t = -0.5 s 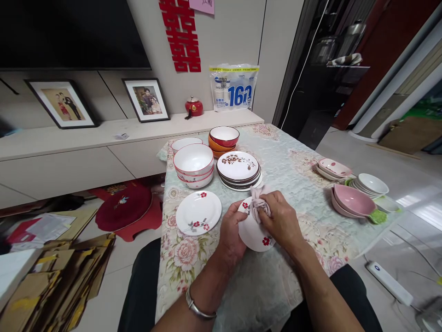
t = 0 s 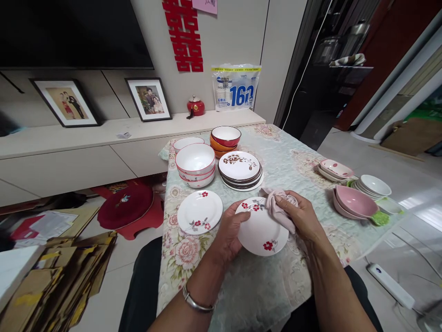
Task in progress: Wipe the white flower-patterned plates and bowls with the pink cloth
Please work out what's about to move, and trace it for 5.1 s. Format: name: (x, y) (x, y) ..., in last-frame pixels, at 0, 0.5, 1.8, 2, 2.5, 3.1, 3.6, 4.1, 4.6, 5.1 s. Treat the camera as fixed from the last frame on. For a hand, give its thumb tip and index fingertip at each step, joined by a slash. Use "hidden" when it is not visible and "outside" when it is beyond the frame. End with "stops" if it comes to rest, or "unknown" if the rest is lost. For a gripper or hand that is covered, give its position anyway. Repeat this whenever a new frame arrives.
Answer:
small white plate with red flowers: (262, 226) (264, 226) (252, 216) (255, 220) (257, 221) (261, 225) (262, 227) (259, 217) (270, 203) (257, 215)
pink cloth: (279, 208) (288, 210) (256, 224) (255, 211) (257, 209) (262, 204) (259, 204) (279, 210) (287, 202) (253, 231)
left hand: (254, 214)/(249, 201) (252, 216)/(250, 200) (241, 199)/(244, 194) (245, 201)/(249, 195) (244, 202)/(249, 196) (246, 202)/(250, 198) (251, 204)/(254, 198) (243, 200)/(248, 194) (249, 201)/(254, 199) (254, 207)/(253, 204)
right hand: (276, 197)/(275, 198) (283, 195)/(281, 194) (253, 224)/(255, 226) (254, 211)/(253, 209) (257, 210)/(255, 207) (263, 203)/(263, 200) (261, 205)/(258, 199) (273, 205)/(273, 201) (284, 203)/(281, 200) (252, 229)/(249, 228)

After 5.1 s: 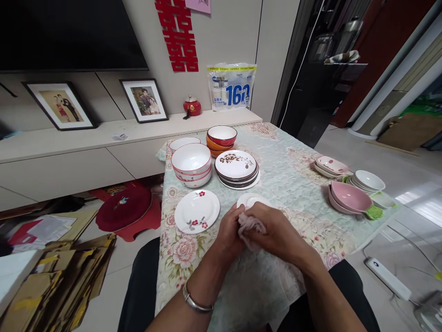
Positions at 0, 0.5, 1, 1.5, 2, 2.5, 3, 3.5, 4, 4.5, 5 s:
small white plate with red flowers: (253, 212) (259, 221) (261, 221) (264, 229) (263, 231) (259, 218) (259, 219) (263, 223) (263, 230) (265, 232) (262, 226)
pink cloth: (249, 228) (258, 197) (265, 196) (245, 203) (245, 202) (261, 193) (262, 194) (261, 196) (244, 203) (248, 201) (255, 195)
left hand: (250, 205)/(249, 202) (262, 222)/(259, 201) (261, 219)/(255, 201) (264, 227)/(262, 201) (262, 228)/(260, 204) (264, 221)/(257, 198) (259, 218)/(255, 199) (263, 221)/(258, 202) (265, 227)/(265, 208) (266, 218)/(263, 204) (265, 227)/(263, 205)
right hand: (248, 227)/(245, 225) (263, 200)/(256, 195) (271, 198)/(268, 202) (253, 209)/(248, 209) (250, 209)/(246, 210) (264, 200)/(260, 198) (270, 198)/(267, 203) (267, 200)/(263, 204) (252, 208)/(248, 211) (255, 207)/(251, 211) (260, 202)/(257, 205)

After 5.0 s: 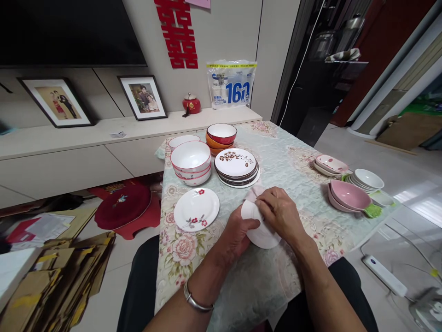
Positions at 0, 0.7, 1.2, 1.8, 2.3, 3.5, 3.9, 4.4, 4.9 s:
small white plate with red flowers: (261, 224) (261, 218) (261, 217) (258, 214) (262, 223) (256, 214) (257, 215) (257, 216) (261, 218)
pink cloth: (255, 194) (258, 193) (261, 193) (260, 192) (256, 195) (260, 197) (260, 195) (262, 199) (262, 193)
left hand: (264, 225)/(263, 203) (266, 220)/(261, 202) (262, 218)/(258, 198) (261, 215)/(255, 197) (261, 222)/(258, 202) (251, 226)/(253, 195) (253, 227)/(254, 195) (252, 227)/(254, 196) (256, 226)/(256, 199)
right hand: (260, 200)/(256, 203) (262, 198)/(260, 199) (268, 197)/(265, 200) (268, 197)/(267, 201) (264, 200)/(261, 203) (269, 208)/(263, 210) (267, 204)/(262, 205) (268, 206)/(264, 207) (268, 200)/(265, 200)

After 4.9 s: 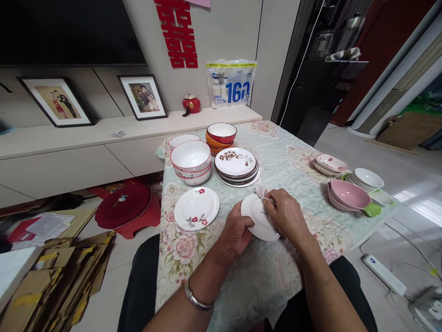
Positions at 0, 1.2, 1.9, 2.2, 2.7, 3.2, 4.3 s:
small white plate with red flowers: (261, 217) (261, 214) (265, 220) (267, 226) (269, 228) (267, 225) (270, 235)
pink cloth: (262, 193) (263, 191) (263, 194) (255, 194) (257, 195) (258, 195) (246, 204)
left hand: (256, 225)/(256, 198) (266, 217)/(259, 197) (264, 215)/(260, 202) (271, 225)/(265, 203) (268, 230)/(268, 207) (267, 220)/(261, 202) (271, 231)/(269, 212)
right hand: (268, 199)/(265, 200) (271, 195)/(267, 199) (269, 196)/(267, 201) (260, 199)/(257, 204) (266, 198)/(264, 203) (268, 198)/(266, 202) (254, 204)/(250, 208)

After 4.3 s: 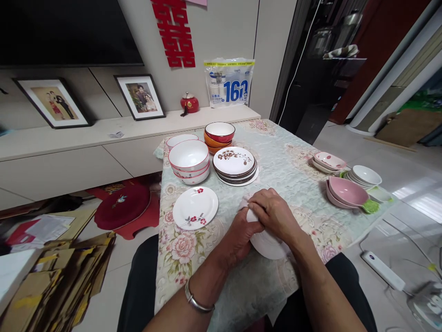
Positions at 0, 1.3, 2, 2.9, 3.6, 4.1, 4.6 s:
small white plate with red flowers: (268, 233) (265, 226) (266, 228) (265, 223) (260, 224) (262, 225) (262, 221)
pink cloth: (244, 203) (258, 195) (250, 198) hidden (241, 198) (243, 200) (264, 194)
left hand: (269, 229)/(267, 210) (265, 222)/(262, 203) (267, 229)/(267, 207) (266, 225)/(265, 203) (266, 222)/(261, 207) (269, 224)/(265, 206) (264, 220)/(259, 199)
right hand: (252, 203)/(248, 207) (267, 197)/(262, 199) (260, 199)/(253, 200) (267, 194)/(260, 198) (249, 204)/(243, 206) (250, 206)/(247, 211) (269, 194)/(265, 197)

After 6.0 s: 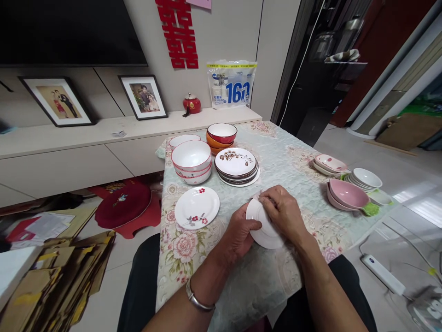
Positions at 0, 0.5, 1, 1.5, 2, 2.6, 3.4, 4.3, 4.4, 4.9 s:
small white plate with red flowers: (266, 224) (263, 224) (261, 217) (260, 209) (269, 194) (255, 216) (253, 212) (252, 213) (252, 213) (252, 220)
pink cloth: (258, 196) (252, 197) (279, 221) (289, 228) (292, 212) (269, 211) (257, 213) (243, 206) (245, 205) (243, 200)
left hand: (265, 227)/(265, 202) (264, 224)/(262, 204) (258, 219)/(256, 198) (251, 209)/(248, 192) (253, 203)/(247, 195) (246, 196)/(259, 196) (239, 194)/(256, 194) (238, 195)/(254, 195) (238, 194)/(254, 195) (240, 195)/(259, 198)
right hand: (263, 197)/(259, 199) (260, 198)/(257, 198) (271, 193)/(267, 195) (271, 193)/(268, 198) (282, 189)/(282, 190) (271, 198)/(265, 194) (262, 211)/(249, 206) (249, 224)/(237, 205) (249, 221)/(237, 211) (247, 208)/(238, 200)

